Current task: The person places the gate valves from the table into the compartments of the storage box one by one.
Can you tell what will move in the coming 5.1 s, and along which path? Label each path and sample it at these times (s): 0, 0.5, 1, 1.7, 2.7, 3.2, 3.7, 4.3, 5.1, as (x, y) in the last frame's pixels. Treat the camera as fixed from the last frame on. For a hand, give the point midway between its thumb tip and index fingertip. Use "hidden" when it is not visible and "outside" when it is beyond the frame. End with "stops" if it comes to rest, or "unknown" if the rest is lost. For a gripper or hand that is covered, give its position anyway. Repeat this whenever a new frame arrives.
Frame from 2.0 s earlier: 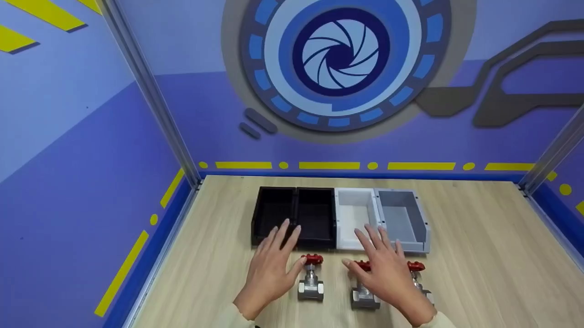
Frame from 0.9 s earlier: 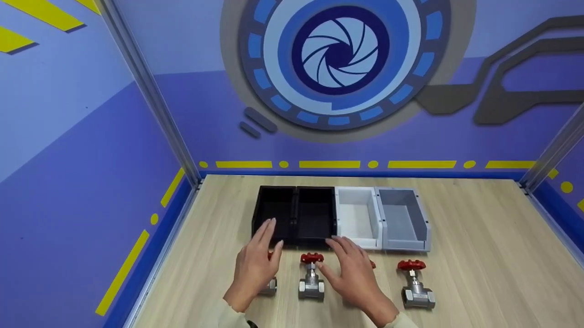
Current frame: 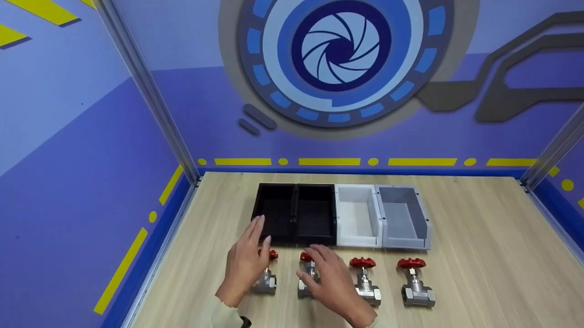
left hand: (271, 230) (266, 230) (260, 230) (256, 232) (254, 233) (253, 233) stops
right hand: (305, 263) (294, 270) (285, 273) (277, 275) (270, 276) (267, 278) (267, 276) (265, 276) (266, 272)

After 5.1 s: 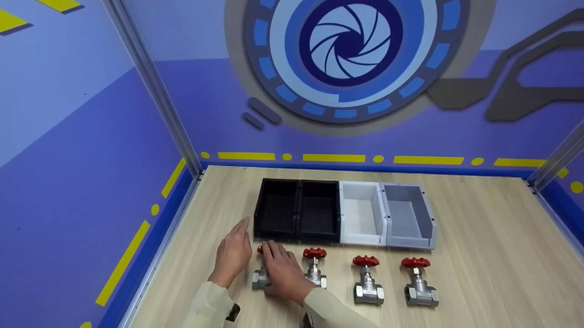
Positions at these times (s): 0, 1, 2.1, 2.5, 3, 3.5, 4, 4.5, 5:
steel gate valve with red handwheel: (265, 270) (266, 268) (269, 257) (271, 252) (273, 247) (276, 244) (276, 242) (276, 238) (276, 234)
left hand: (252, 228) (253, 225) (258, 222) (260, 220) (260, 216) (261, 214) stops
right hand: (268, 267) (270, 267) (272, 256) (273, 251) (276, 247) (279, 243) (279, 242) (279, 239) (280, 234)

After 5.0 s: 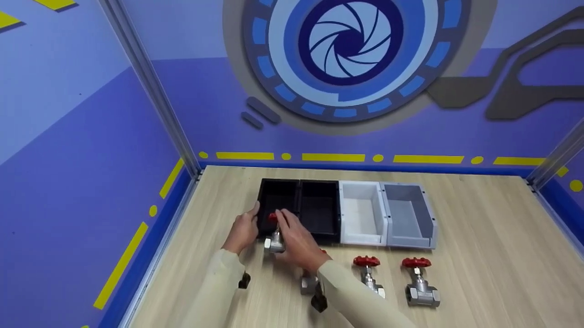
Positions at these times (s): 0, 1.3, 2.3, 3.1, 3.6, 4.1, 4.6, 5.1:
steel gate valve with red handwheel: (276, 235) (278, 221) (276, 215) stops
right hand: (280, 235) (283, 220) (280, 214) stops

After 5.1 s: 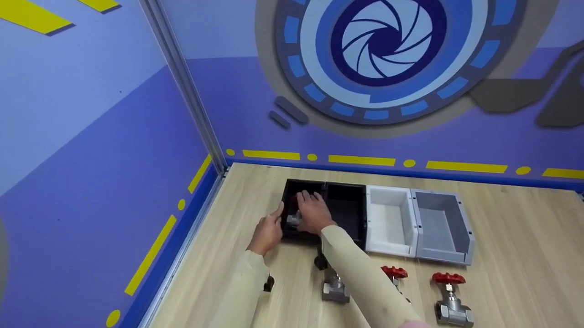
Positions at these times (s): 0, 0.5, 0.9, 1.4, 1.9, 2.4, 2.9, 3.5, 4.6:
right hand: (301, 214) (301, 213) (302, 213) (301, 212) (300, 209) (304, 205) (307, 204) (314, 209) (327, 216)

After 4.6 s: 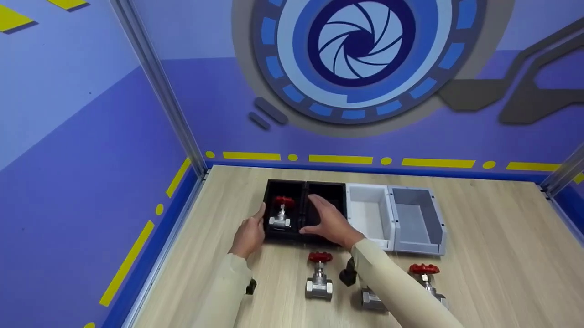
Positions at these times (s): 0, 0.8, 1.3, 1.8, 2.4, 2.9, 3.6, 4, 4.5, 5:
left hand: (267, 214) (268, 211) (281, 207) (302, 213) (308, 216) stops
right hand: (308, 215) (318, 217) (323, 221) (328, 227) (325, 231) (325, 239) (326, 254) (324, 264) (321, 272) (321, 275)

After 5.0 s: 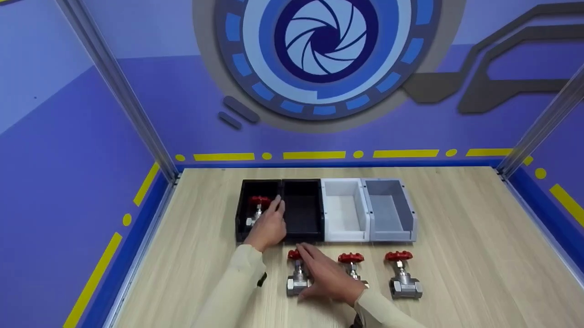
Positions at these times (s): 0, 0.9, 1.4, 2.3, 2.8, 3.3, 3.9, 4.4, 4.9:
steel gate valve with red handwheel: (299, 274) (299, 274) (299, 274) (299, 274) (300, 274) (300, 273) (300, 269) (301, 264) (301, 259)
right hand: (301, 271) (301, 274) (301, 273) (303, 273) (303, 273) (303, 272) (303, 267) (303, 264) (302, 260)

